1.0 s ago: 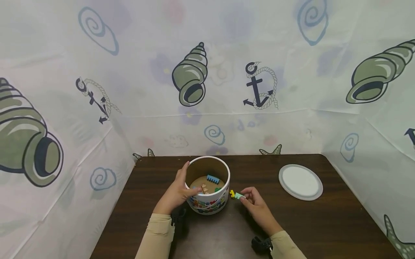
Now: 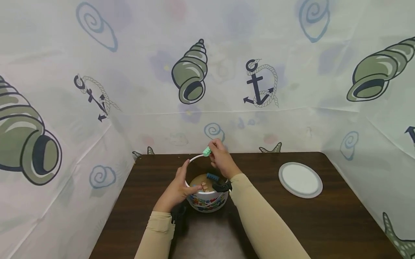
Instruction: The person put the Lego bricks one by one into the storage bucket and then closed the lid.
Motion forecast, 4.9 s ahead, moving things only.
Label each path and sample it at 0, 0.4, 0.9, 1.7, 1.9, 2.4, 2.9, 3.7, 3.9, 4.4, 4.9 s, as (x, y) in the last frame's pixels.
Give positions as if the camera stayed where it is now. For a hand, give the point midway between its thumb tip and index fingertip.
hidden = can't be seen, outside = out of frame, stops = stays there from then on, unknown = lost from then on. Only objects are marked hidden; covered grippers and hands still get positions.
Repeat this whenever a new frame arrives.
light green Lego brick: (207, 152) (207, 152) (199, 182) stops
yellow Lego brick: (232, 192) (232, 192) (232, 192) (232, 192) (232, 192) (232, 192) (232, 192) (231, 191) (231, 191) (246, 181) (213, 145)
right hand: (204, 146) (203, 145) (205, 144) (208, 144) (211, 144) (223, 154) (235, 179) (221, 189) (222, 188) (240, 173) (209, 141)

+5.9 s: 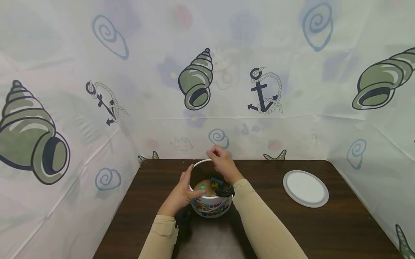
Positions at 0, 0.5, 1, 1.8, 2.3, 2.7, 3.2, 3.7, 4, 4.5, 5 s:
round white bucket lid: (306, 189) (306, 189) (306, 189) (306, 189) (298, 193) (298, 192) (298, 198) (297, 207) (246, 198) (216, 178) (211, 179)
right hand: (203, 154) (214, 166) (261, 187) (311, 199) (309, 204) (315, 202) (313, 204) (309, 193) (259, 179) (228, 165) (220, 166)

